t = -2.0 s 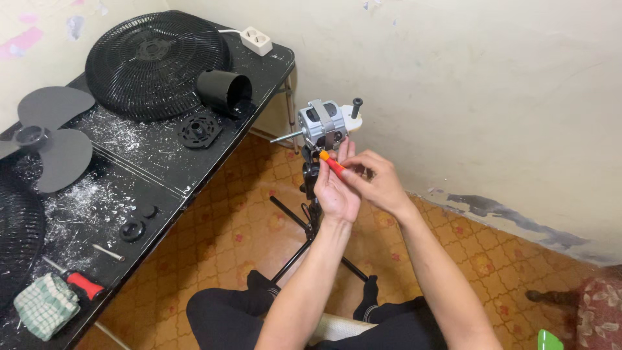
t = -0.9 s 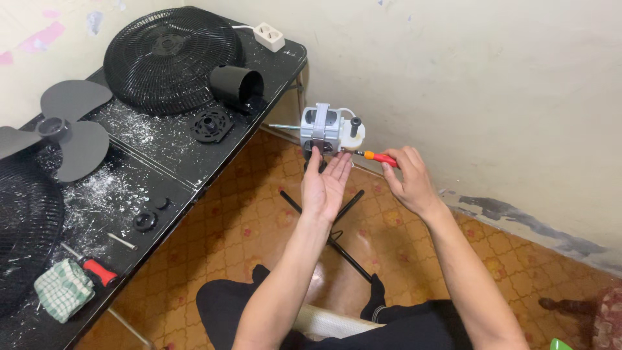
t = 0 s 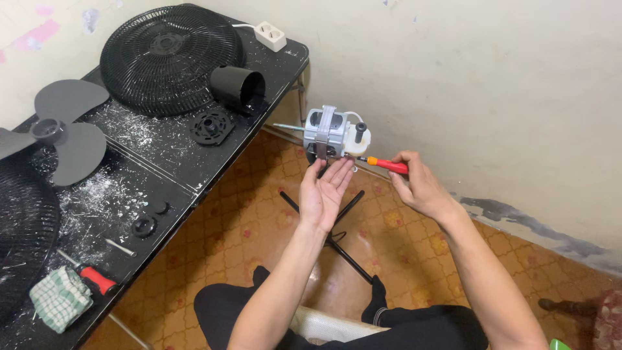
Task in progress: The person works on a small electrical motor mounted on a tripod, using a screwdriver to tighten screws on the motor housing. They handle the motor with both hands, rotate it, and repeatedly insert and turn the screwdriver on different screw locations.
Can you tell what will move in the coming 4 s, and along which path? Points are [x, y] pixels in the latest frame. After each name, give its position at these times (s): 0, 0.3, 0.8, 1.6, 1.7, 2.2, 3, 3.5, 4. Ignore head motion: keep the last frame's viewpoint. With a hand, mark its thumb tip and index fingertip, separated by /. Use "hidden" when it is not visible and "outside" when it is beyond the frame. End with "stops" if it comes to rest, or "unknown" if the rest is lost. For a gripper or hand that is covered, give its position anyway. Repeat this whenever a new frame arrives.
fan motor on black stand: [330, 132] [331, 132] [334, 128] [336, 125] [336, 124] [339, 123] [345, 120] [349, 124] [346, 127]
left hand: [317, 162]/[327, 162] [338, 168]/[325, 163] [348, 161]/[329, 160] [345, 159]/[331, 155] [342, 162]/[331, 155] [328, 164]/[320, 144] [330, 152]/[318, 128] [356, 156]/[318, 125] [355, 152]/[315, 110]

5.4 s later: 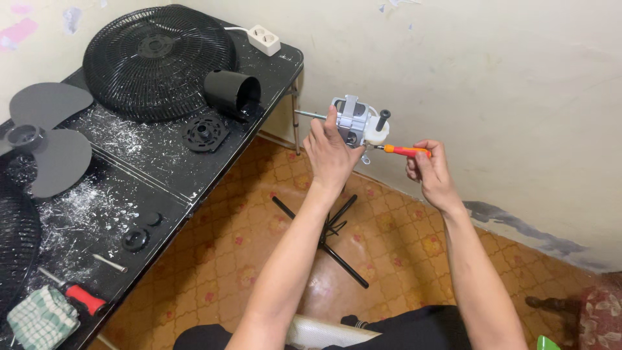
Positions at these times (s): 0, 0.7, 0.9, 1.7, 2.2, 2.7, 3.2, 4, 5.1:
small red and orange screwdriver: [400, 151] [398, 148] [398, 147] [397, 147] [397, 150] [393, 156] [391, 158] [382, 163] [379, 169]
fan motor on black stand: [355, 121] [353, 118] [353, 119] [353, 120] [353, 122] [352, 123] [349, 128] [342, 134] [342, 137]
left hand: [362, 145]/[330, 106] [364, 141]/[330, 107] [363, 141]/[329, 106] [360, 143]/[328, 110] [360, 143]/[329, 110] [360, 145]/[327, 112] [357, 149]/[324, 115] [351, 156]/[315, 124] [351, 157]/[312, 126]
right hand: [420, 156]/[417, 150] [420, 142]/[409, 141] [422, 141]/[417, 127] [424, 144]/[427, 120] [421, 146]/[406, 130] [412, 156]/[400, 155] [396, 163]/[397, 155] [389, 168]/[383, 159] [381, 175]/[382, 164]

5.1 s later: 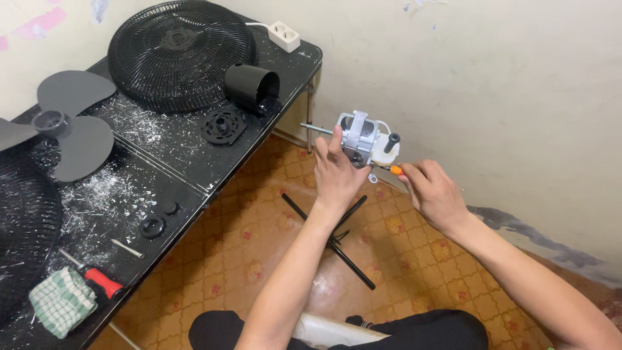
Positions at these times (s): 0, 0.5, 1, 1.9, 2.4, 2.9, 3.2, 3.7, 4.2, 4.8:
small red and orange screwdriver: [398, 171] [401, 176] [402, 183] [453, 186] [416, 175] [410, 174] [409, 175] [411, 178] [414, 175] [413, 168]
fan motor on black stand: [363, 138] [363, 137] [370, 138] [379, 136] [376, 132] [377, 134] [377, 135] [376, 136] [381, 139] [373, 131]
left hand: [370, 159]/[335, 125] [367, 163]/[337, 123] [371, 162]/[345, 117] [381, 159]/[354, 117] [380, 157]/[353, 117] [379, 160]/[354, 118] [379, 160]/[354, 118] [379, 161]/[354, 118] [384, 168]/[357, 120] [381, 160]/[348, 115]
right hand: [400, 177]/[402, 166] [398, 184]/[411, 168] [405, 193]/[411, 178] [446, 195]/[438, 187] [415, 182]/[418, 173] [410, 181]/[413, 170] [409, 182]/[412, 172] [409, 184]/[416, 170] [417, 184]/[425, 171] [420, 174]/[417, 163]

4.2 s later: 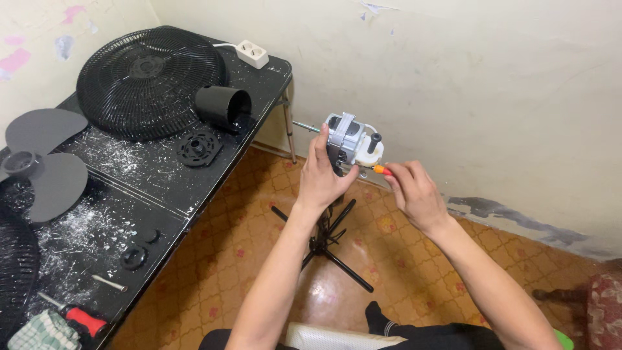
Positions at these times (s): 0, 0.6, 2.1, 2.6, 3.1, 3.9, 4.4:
small red and orange screwdriver: [384, 170] [384, 163] [372, 172] [369, 171] [386, 181] [396, 140] [381, 155]
fan motor on black stand: [348, 139] [341, 132] [340, 138] [344, 138] [337, 141] [353, 124] [344, 119]
left hand: [356, 167]/[321, 124] [353, 159]/[314, 120] [348, 163]/[315, 126] [350, 163]/[317, 127] [345, 168]/[304, 146] [350, 158]/[326, 133] [353, 151]/[317, 120]
right hand: [388, 178]/[393, 165] [391, 168]/[388, 158] [367, 176]/[379, 171] [367, 175]/[377, 171] [382, 182]/[384, 175] [368, 152]/[384, 128] [382, 160]/[381, 147]

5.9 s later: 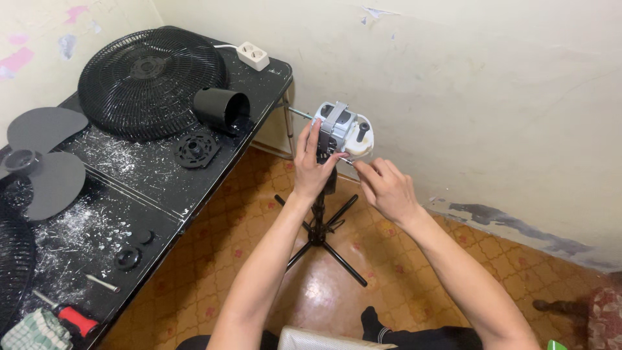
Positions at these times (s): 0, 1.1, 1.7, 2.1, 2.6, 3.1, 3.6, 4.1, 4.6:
small red and orange screwdriver: [358, 169] hidden [364, 174] [368, 170] [361, 164] [368, 175] [314, 199] [185, 230] [67, 302]
fan motor on black stand: [339, 127] [340, 129] [338, 129] [340, 128] [341, 128] [334, 139] stops
left hand: [346, 155]/[317, 121] [342, 158]/[318, 119] [340, 157]/[316, 120] [344, 154]/[318, 113] [345, 156]/[328, 114] [330, 166]/[309, 126] [320, 205]/[313, 186] [184, 237]/[178, 226] [67, 295]/[40, 287]
right hand: [362, 178]/[357, 164] [364, 177]/[359, 163] [355, 170]/[358, 163] [360, 166]/[367, 157] [357, 166]/[360, 162] [365, 176]/[365, 170] [320, 187]/[323, 184] [246, 221]/[240, 204] [228, 232]/[219, 218]

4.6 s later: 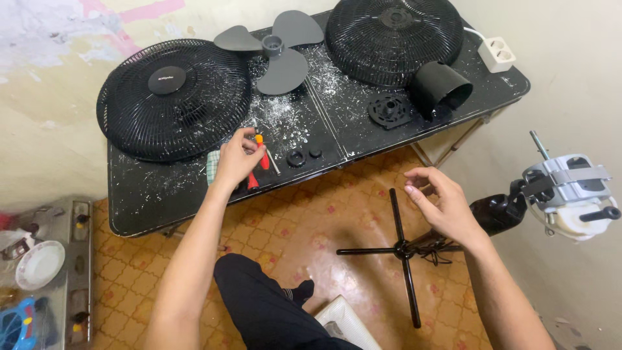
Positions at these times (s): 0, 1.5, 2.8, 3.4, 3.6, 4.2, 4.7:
large red and black screwdriver: [252, 180] [250, 167] [588, 212] outside outside [607, 259] [608, 251]
fan motor on black stand: [570, 192] [570, 192] [570, 192] [566, 178] [563, 174] [558, 179] [558, 178]
left hand: [264, 148]/[254, 131] [254, 157]/[237, 149] [597, 213]/[573, 177] [578, 188]/[571, 140] [570, 181]/[583, 142] [579, 188]/[593, 162] [578, 186]/[592, 161]
right hand: [409, 191]/[410, 175] [444, 200]/[445, 186] [537, 246]/[582, 214] outside outside [597, 279]/outside [592, 274]/[621, 252]

